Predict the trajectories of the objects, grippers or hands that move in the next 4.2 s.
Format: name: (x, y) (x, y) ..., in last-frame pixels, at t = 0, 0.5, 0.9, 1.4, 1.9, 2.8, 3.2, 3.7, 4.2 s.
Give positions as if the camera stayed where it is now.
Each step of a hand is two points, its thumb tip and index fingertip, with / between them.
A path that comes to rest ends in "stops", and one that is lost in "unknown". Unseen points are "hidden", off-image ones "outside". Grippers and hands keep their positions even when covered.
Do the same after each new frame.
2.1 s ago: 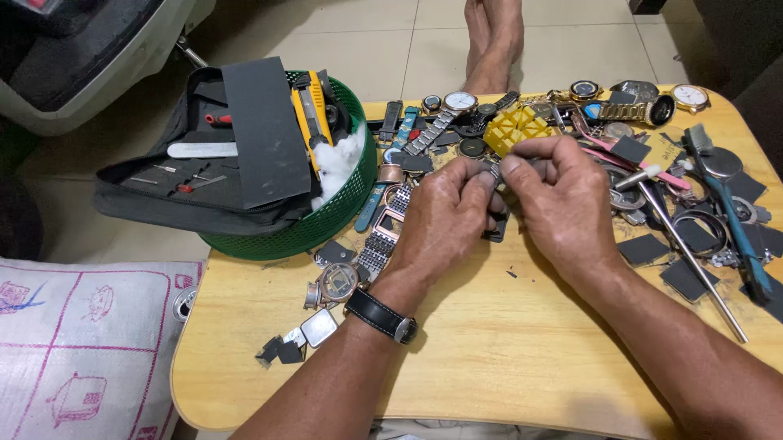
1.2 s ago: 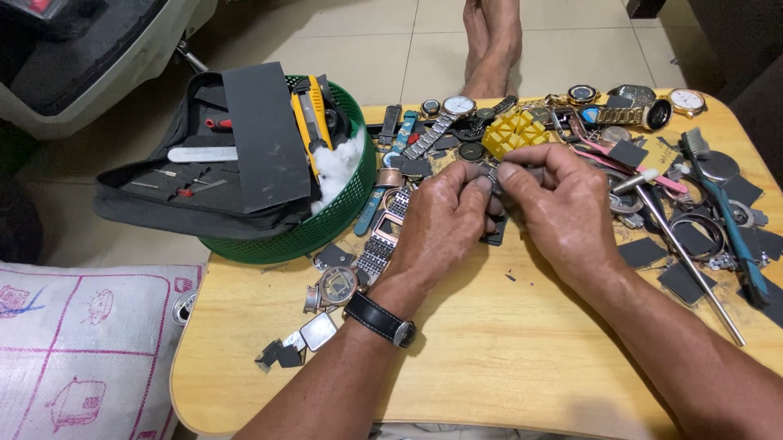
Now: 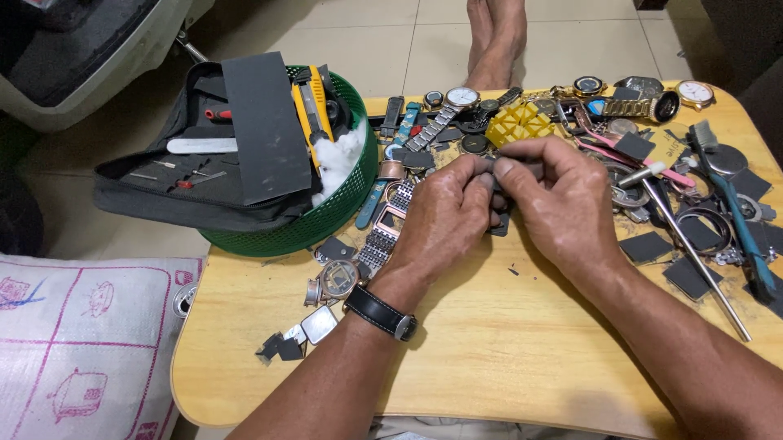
small silver metal watch band piece: (494, 178) (490, 166) stops
left hand: (484, 181)/(504, 177) (473, 172)/(492, 171) (470, 163)/(489, 171) (484, 175)/(500, 171) stops

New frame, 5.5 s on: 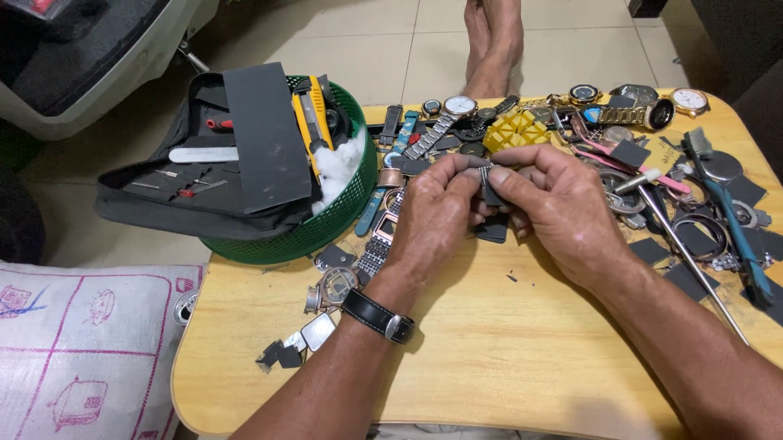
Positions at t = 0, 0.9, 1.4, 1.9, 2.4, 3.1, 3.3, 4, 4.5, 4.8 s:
small dark gray sandpaper piece: (493, 191) (496, 193) (497, 187) (494, 189) (497, 191) (508, 174) (508, 175) (503, 175) (508, 176) (499, 180)
left hand: (471, 177)/(491, 173) (476, 173)/(494, 187) (476, 172)/(492, 187) (475, 172)/(494, 183) (477, 173)/(494, 194) (491, 181)/(510, 178) (487, 178)/(506, 173) (490, 178)/(508, 173) (483, 172)/(494, 179) (482, 169)/(494, 178)
right hand: (496, 173)/(501, 154) (500, 175)/(503, 152) (502, 168)/(510, 146) (503, 171)/(508, 151) (505, 166)/(512, 160) (521, 151)/(534, 148) (516, 158)/(530, 153) (515, 159)/(526, 151) (520, 159)/(533, 152) (515, 160)/(524, 154)

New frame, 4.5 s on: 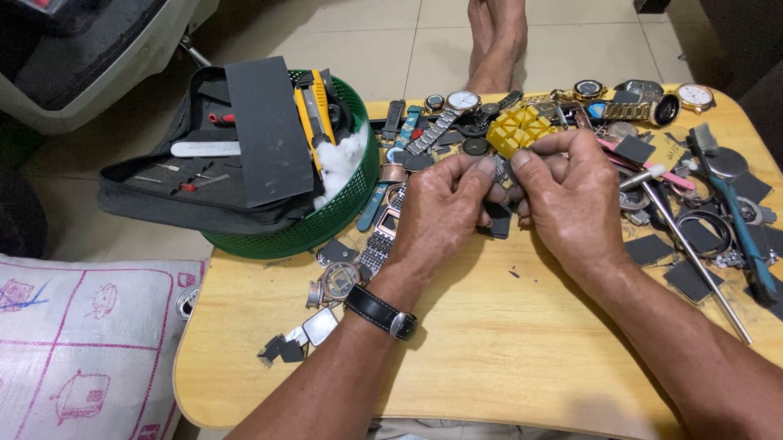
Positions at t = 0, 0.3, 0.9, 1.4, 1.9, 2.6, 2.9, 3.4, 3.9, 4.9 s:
small dark gray sandpaper piece: (511, 172) (503, 176) (503, 173) (498, 176) (506, 171) (504, 173) (504, 172) (503, 180) (498, 184) (505, 180)
right hand: (524, 156)/(537, 148) (520, 157)/(529, 150) (512, 164)/(523, 149) (509, 166)/(513, 151) (520, 157)/(526, 145) (520, 160)/(521, 150) (515, 159)/(517, 149) (504, 167)/(508, 153) (502, 174)/(505, 154) (518, 160)/(530, 143)

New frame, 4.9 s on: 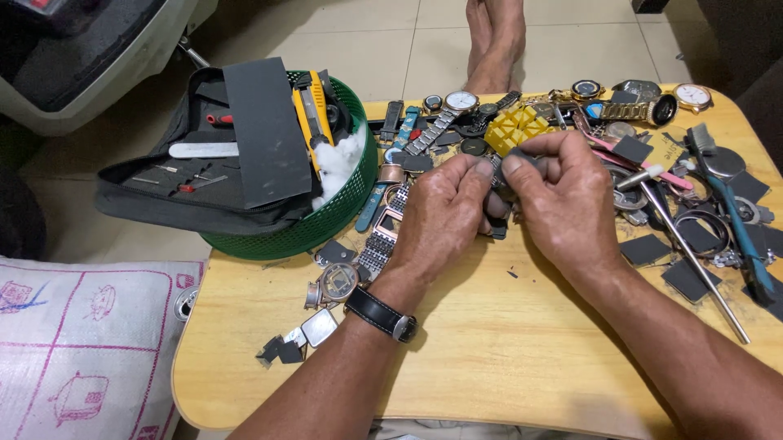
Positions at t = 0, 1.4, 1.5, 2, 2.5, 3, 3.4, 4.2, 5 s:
right hand: (519, 161)/(531, 144) (513, 160)/(518, 156) (506, 170)/(512, 161) (510, 170)/(517, 155) (511, 170)/(517, 152) (511, 168)/(520, 151) (521, 161)/(530, 146) (505, 172)/(512, 154) (506, 167)/(513, 154)

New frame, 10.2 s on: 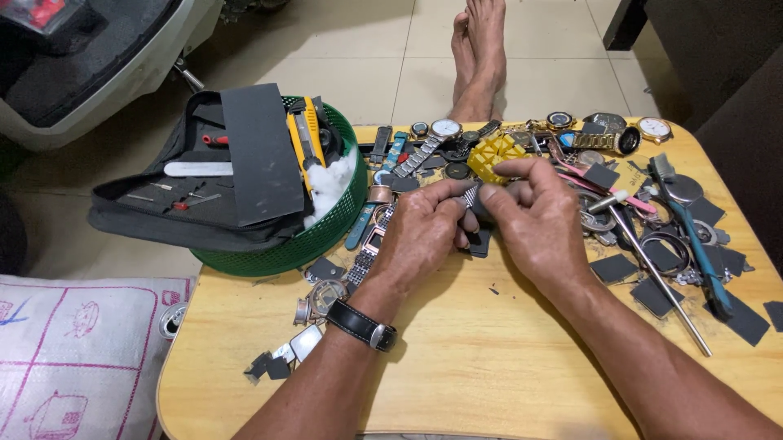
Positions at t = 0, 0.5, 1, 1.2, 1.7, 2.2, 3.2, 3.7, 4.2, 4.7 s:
left hand: (454, 206)/(474, 191) (459, 202)/(477, 196) (454, 195)/(470, 194) (452, 192)/(468, 191) (460, 195)/(478, 190) (461, 197)/(478, 191) (468, 204)/(480, 201) (464, 208)/(482, 206) (466, 207)/(483, 210) (459, 202)/(474, 202)
right hand: (492, 191)/(499, 168) (505, 180)/(510, 165) (484, 201)/(481, 183) (500, 195)/(484, 179) (482, 193)/(486, 177) (492, 190)/(497, 183) (493, 180)/(498, 173) (492, 187)/(496, 179) stops

